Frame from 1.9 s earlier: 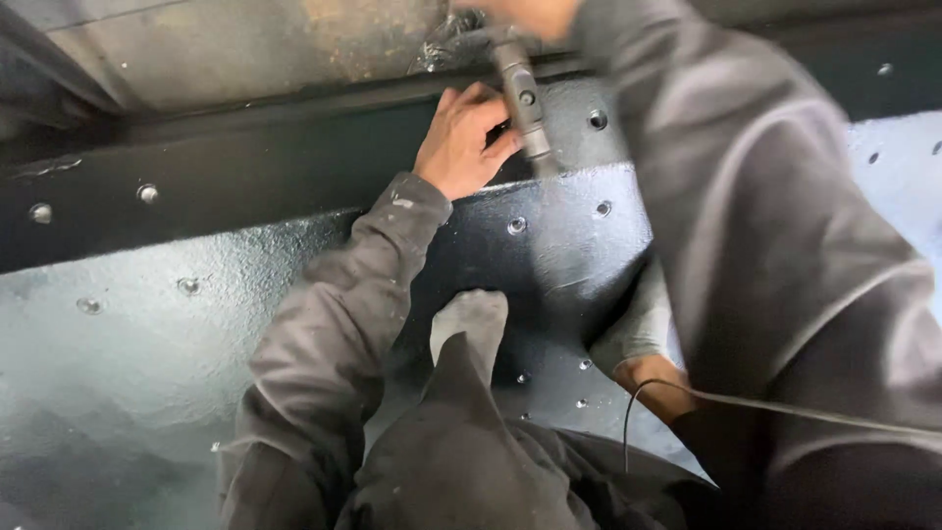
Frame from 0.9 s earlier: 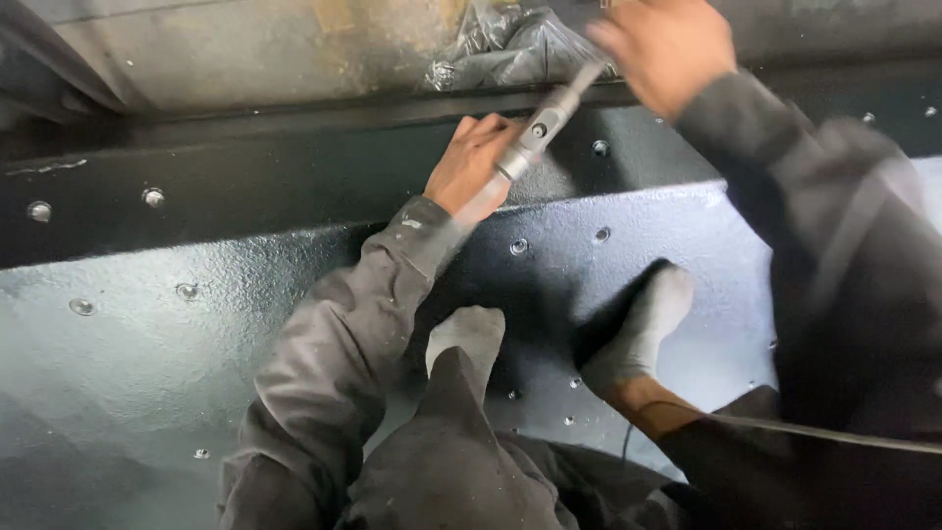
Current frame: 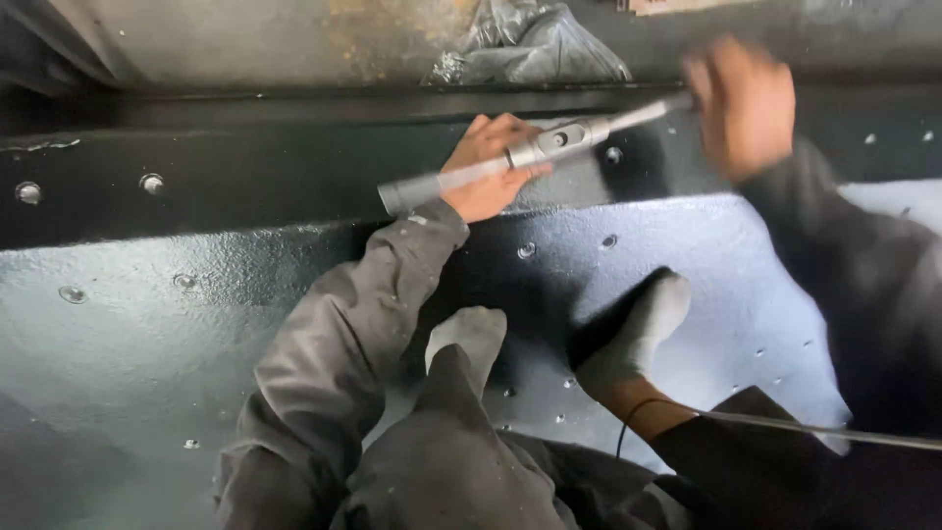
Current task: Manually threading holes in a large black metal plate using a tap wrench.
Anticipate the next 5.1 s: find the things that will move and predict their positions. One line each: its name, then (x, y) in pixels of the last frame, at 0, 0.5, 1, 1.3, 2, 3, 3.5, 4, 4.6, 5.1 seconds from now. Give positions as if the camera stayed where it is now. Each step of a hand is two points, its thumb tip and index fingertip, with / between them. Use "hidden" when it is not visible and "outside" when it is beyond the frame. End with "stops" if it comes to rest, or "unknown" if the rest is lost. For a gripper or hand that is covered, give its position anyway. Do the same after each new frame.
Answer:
steel tap wrench with tap: (559, 140) (566, 146) (547, 125) (557, 147) (542, 145) (544, 163) (549, 140) (537, 134) (556, 148) (531, 157)
left hand: (543, 170)/(545, 146) (536, 163)/(543, 156) (532, 173)/(532, 154) (523, 172)/(535, 154) (526, 172)/(534, 163) (553, 300)/(546, 194) (413, 109)/(412, 118) outside (538, 274)/(572, 188) (405, 155)/(434, 134)
right hand: (688, 161)/(696, 135) (517, 322)/(504, 316) outside outside/(669, 8) (599, 329)/(627, 314) (508, 76)/(534, 60) (618, 178)/(648, 163) (474, 223)/(484, 216) (544, 79)/(554, 42) (610, 146)/(633, 143)

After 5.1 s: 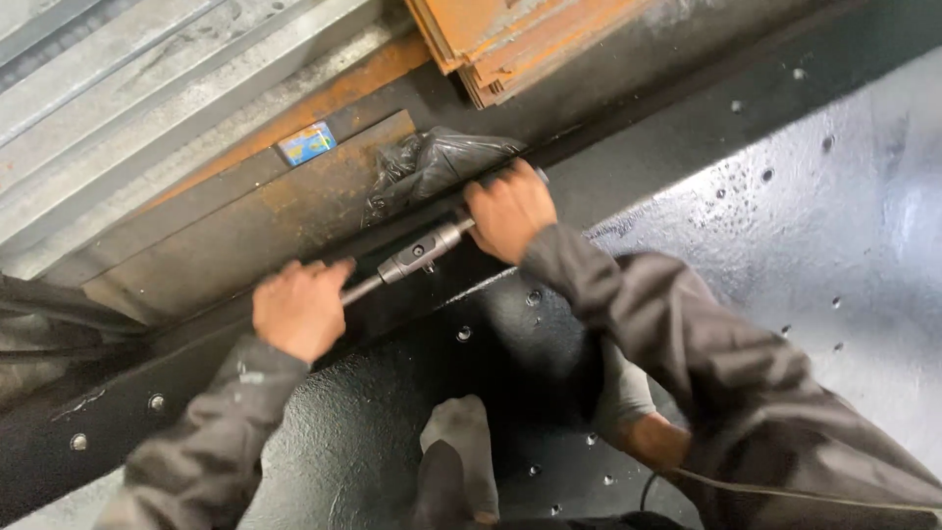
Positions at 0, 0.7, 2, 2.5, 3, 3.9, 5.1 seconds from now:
steel tap wrench with tap: (418, 252) (413, 235) (381, 253) (308, 297) (329, 276) (374, 231) (443, 170)
left hand: (328, 295)/(346, 269) (358, 284)/(323, 279) (335, 267)/(310, 251) (408, 360)/(365, 321) unknown
right hand: (468, 218)/(483, 208) (462, 140)/(472, 136) (602, 284)/(590, 277) (596, 313)/(580, 300) (582, 335)/(573, 321) (573, 324)/(576, 306) (592, 325)/(594, 314)

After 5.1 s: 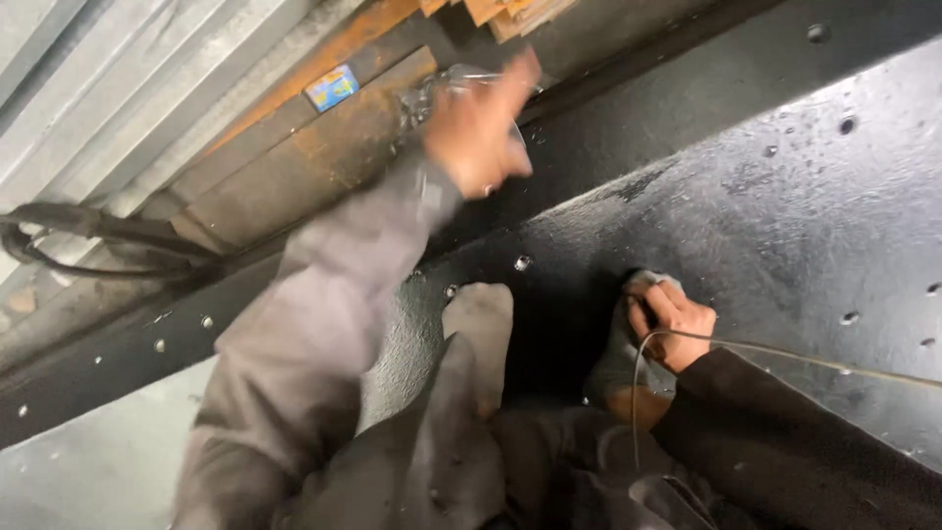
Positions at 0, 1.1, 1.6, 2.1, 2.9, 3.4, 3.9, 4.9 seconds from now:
steel tap wrench with tap: (459, 147) (380, 209) (381, 212) (369, 211) (394, 185) (443, 108) (456, 126) (448, 135)
left hand: (507, 166)/(521, 60) (370, 145)/(308, 69) (470, 236)/(484, 135) (363, 150)/(355, 131) (431, 234)/(433, 229) (381, 189)/(377, 171) (430, 160)/(430, 146) (457, 161)/(447, 156)
right hand: (634, 303)/(636, 291) (627, 297)/(630, 287) (625, 295)/(629, 288) (622, 291)/(623, 283) (392, 209)/(425, 172) (440, 127)/(429, 98) (456, 144)/(447, 112) (432, 148)/(444, 103)

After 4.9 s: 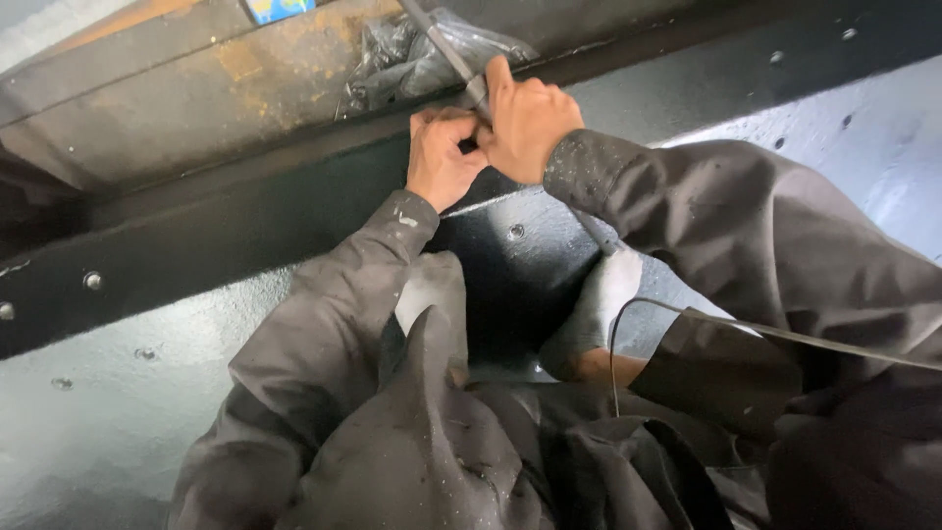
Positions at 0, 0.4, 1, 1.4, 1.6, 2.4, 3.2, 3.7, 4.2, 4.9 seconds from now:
steel tap wrench with tap: (497, 121) (499, 121) (503, 127) (509, 120) (511, 123) (518, 134) (511, 132) (510, 134) (478, 139) (518, 129)
left hand: (495, 151)/(484, 143) (508, 156)/(496, 144) (502, 158)/(500, 147) (499, 155)/(497, 145) (502, 160)/(498, 154) (514, 170)/(509, 151) (506, 162)/(506, 143) (504, 164)/(503, 150) (497, 167)/(489, 159) (501, 160)/(498, 152)
right hand: (479, 132)/(506, 86) (534, 118)/(485, 115) (524, 140)/(489, 113) (499, 161)/(523, 110) (483, 128)/(535, 124) (536, 108)/(565, 62) (479, 119)/(457, 73) (490, 299)/(434, 237) (376, 107)/(376, 25) (512, 227)/(525, 183)

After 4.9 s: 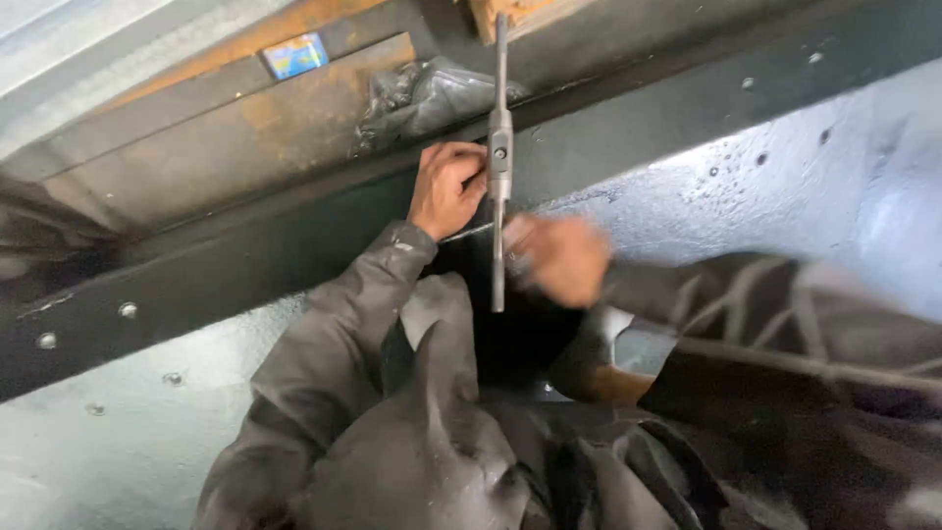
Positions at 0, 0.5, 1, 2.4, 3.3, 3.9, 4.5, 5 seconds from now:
steel tap wrench with tap: (500, 153) (503, 164) (500, 165) (541, 154) (496, 109) (467, 154) (461, 179) (569, 136)
left hand: (488, 182)/(485, 175) (493, 183)/(491, 164) (493, 180)/(490, 168) (607, 300)/(611, 264) (569, 87)/(564, 91) (478, 262)/(461, 226) (371, 181)/(408, 149) (696, 205)/(697, 164)
right hand: (503, 240)/(511, 200) (501, 197)/(539, 150) (570, 238)/(567, 235) (650, 163)/(666, 136) (654, 160)/(671, 134) (661, 162)/(676, 136) stops

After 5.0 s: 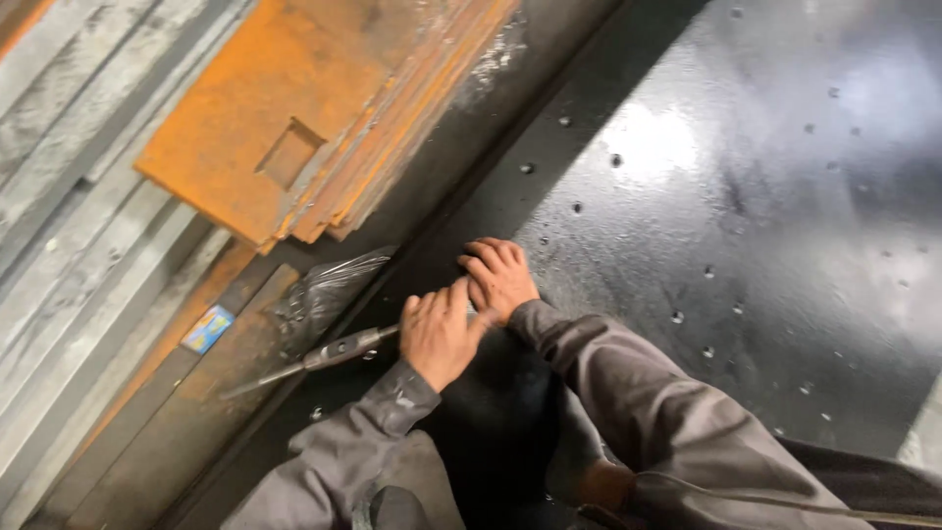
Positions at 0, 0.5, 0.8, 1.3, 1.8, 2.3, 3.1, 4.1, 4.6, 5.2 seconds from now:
steel tap wrench with tap: (341, 349) (342, 333) (336, 341) (340, 354) (336, 330) (338, 321) (326, 329) (333, 341) (338, 341) (353, 327)
left hand: (481, 319)/(462, 290) (452, 442)/(435, 407) (430, 419)/(337, 373) (344, 467)/(312, 393) (249, 338)/(214, 299) (322, 286)/(308, 277) (389, 398)/(311, 357) (267, 313)/(255, 313) (261, 322)/(261, 320) (380, 291)/(347, 266)
right hand: (468, 283)/(461, 258) (471, 284)/(461, 261) (445, 270)/(428, 246) (327, 311)/(344, 291) (391, 350)/(404, 317) (378, 359)/(375, 372) (343, 274)/(314, 257) (395, 388)/(408, 348) (394, 368)/(414, 360) (343, 426)/(353, 421)

